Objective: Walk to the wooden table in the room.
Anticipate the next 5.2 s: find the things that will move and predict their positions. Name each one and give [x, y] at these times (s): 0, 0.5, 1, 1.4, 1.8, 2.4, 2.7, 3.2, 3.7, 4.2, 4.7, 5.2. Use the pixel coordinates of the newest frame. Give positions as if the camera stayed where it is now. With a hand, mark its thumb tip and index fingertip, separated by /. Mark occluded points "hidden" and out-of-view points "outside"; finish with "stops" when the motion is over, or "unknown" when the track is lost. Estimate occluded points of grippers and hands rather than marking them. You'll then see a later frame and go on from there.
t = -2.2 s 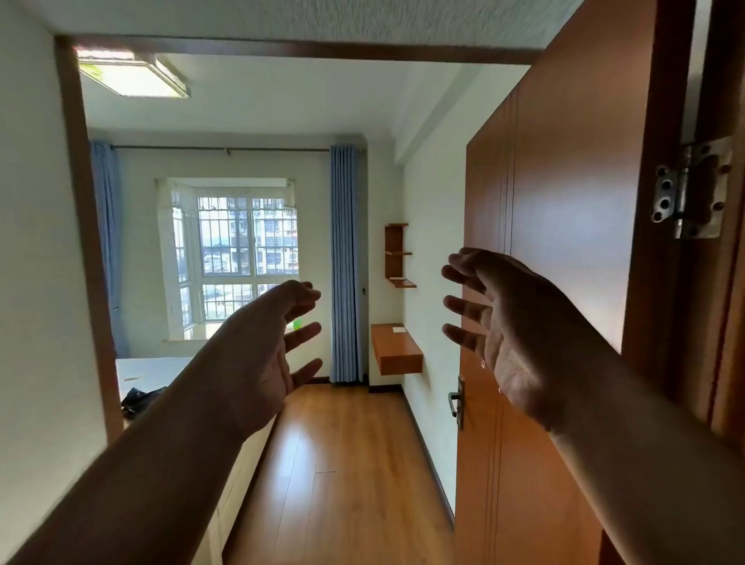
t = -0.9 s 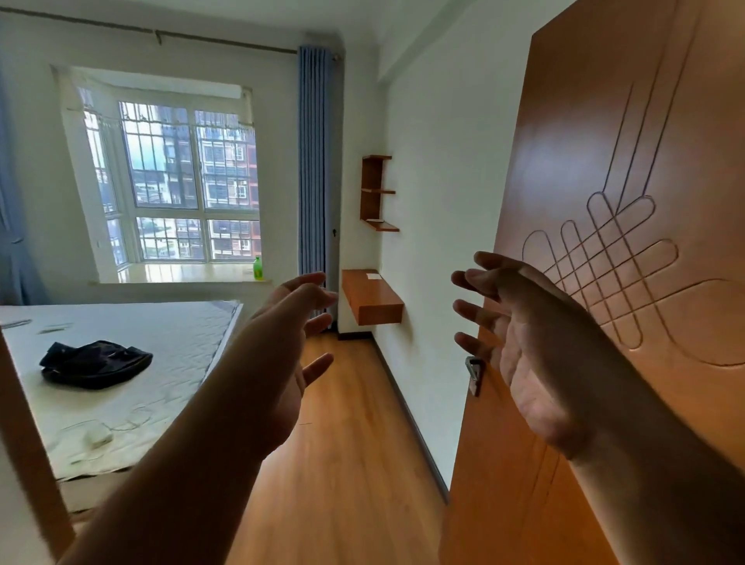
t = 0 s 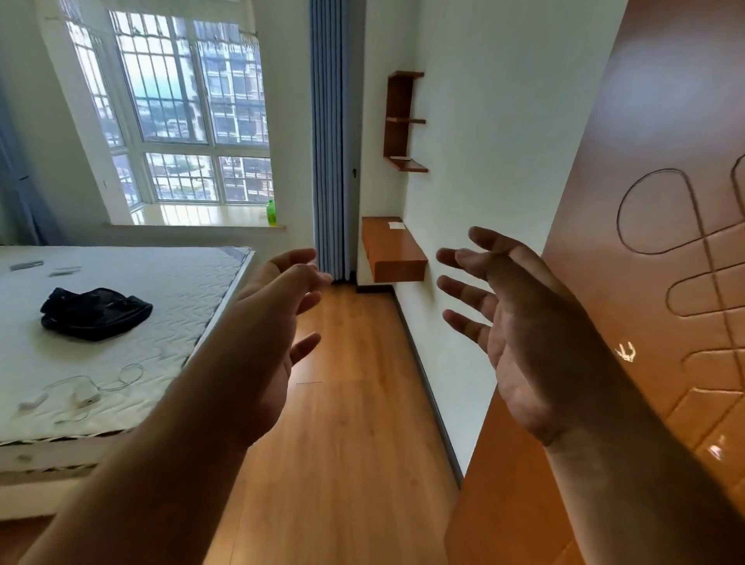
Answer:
left hand: [325, 275]/[322, 242] [317, 262]/[319, 240] [276, 227]/[279, 213] [275, 229]/[278, 218] [288, 221]/[290, 209] [311, 214]/[311, 206] [306, 210]/[307, 202] [291, 188]/[292, 182] [293, 186]/[296, 180] [316, 171]/[316, 166] [323, 174]/[324, 170] [321, 168]/[322, 166]
right hand: [468, 259]/[461, 226] [404, 245]/[412, 229] [337, 221]/[339, 215] [330, 227]/[332, 223] [336, 216]/[339, 213] [350, 205]/[352, 203] [345, 202]/[348, 201] [328, 184]/[331, 183] [330, 182]/[332, 181] [343, 172]/[344, 170] [347, 172]/[347, 172] [341, 164]/[343, 163]

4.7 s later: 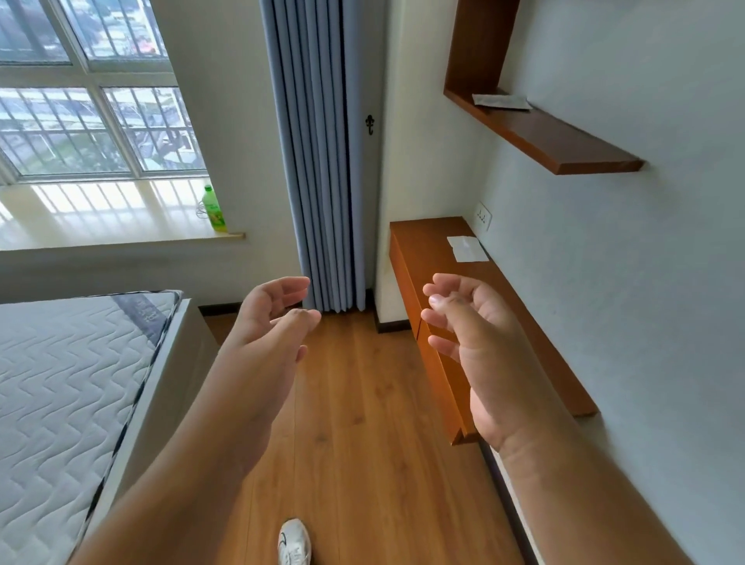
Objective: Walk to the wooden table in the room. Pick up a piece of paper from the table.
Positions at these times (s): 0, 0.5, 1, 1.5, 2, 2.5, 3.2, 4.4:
white and black paper packet with flame print: [502, 101] [502, 101] [502, 101] [502, 101] [502, 101] [502, 101] [502, 101] [477, 106]
left hand: [308, 308]/[307, 276] [296, 204]/[297, 189] [313, 168]/[315, 158] [363, 121]/[365, 111] [412, 101]/[416, 92] [453, 90]/[458, 83] [469, 101]/[485, 81] [444, 86]/[459, 74]
right hand: [438, 290]/[433, 278] [379, 189]/[382, 181] [379, 158]/[384, 152] [422, 111]/[422, 106] [455, 99]/[458, 98] [466, 98]/[471, 97] [477, 90]/[483, 90] [453, 77]/[464, 73]

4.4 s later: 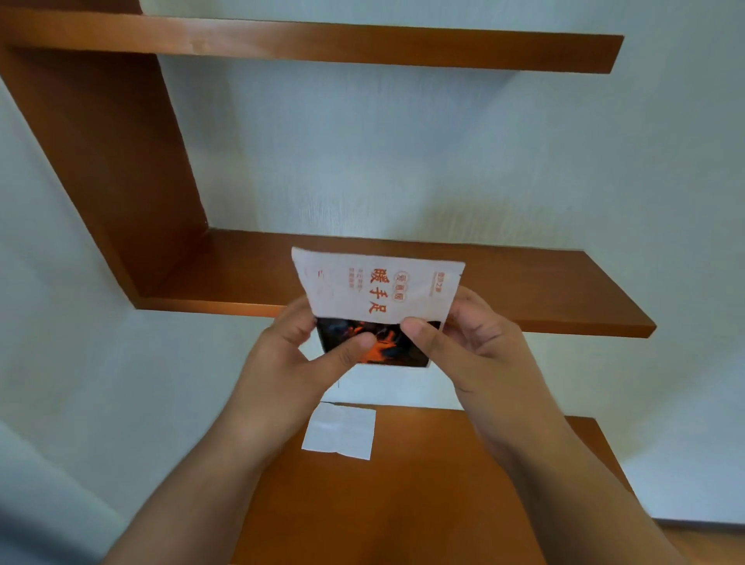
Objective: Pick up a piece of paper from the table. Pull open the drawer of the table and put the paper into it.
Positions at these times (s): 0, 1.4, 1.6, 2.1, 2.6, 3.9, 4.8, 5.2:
white and black paper packet with flame print: [375, 305] [368, 480] outside outside outside outside outside outside
wooden table drawer: [503, 554] [503, 554] [503, 554] [503, 554] [503, 554] [503, 554] [503, 554] [515, 564]
left hand: [376, 346]/[367, 293] outside outside outside outside outside outside outside
right hand: [416, 323]/[401, 290] [573, 555]/[564, 491] outside outside outside outside outside outside

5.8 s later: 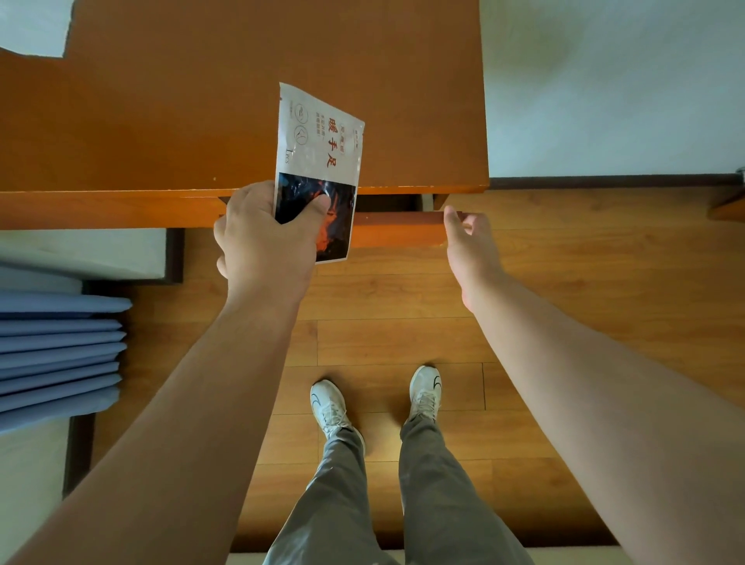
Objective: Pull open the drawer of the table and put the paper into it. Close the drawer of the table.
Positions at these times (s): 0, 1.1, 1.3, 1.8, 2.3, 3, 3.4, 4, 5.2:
white and black paper packet with flame print: [319, 175] [329, 191] [337, 200] [371, 254] [348, 232] [331, 219] [331, 219] [331, 219] hidden
wooden table drawer: [361, 228] [335, 264] [335, 264] [335, 264] [335, 264] [335, 264] [335, 264] [335, 253] [331, 206]
left hand: [321, 185]/[307, 185] [304, 195]/[314, 199] [309, 203]/[322, 210] [322, 280]/[317, 239] [307, 281]/[305, 248] [320, 283]/[312, 269] [306, 298]/[301, 264] [324, 300]/[311, 256] [330, 223]/[311, 188]
right hand: [448, 201]/[460, 211] [366, 220]/[374, 214] [363, 230]/[367, 216] [398, 246]/[398, 245] [370, 248]/[381, 228] [344, 240]/[373, 212] [364, 276]/[378, 262] [350, 280]/[364, 260] [366, 194]/[351, 201]

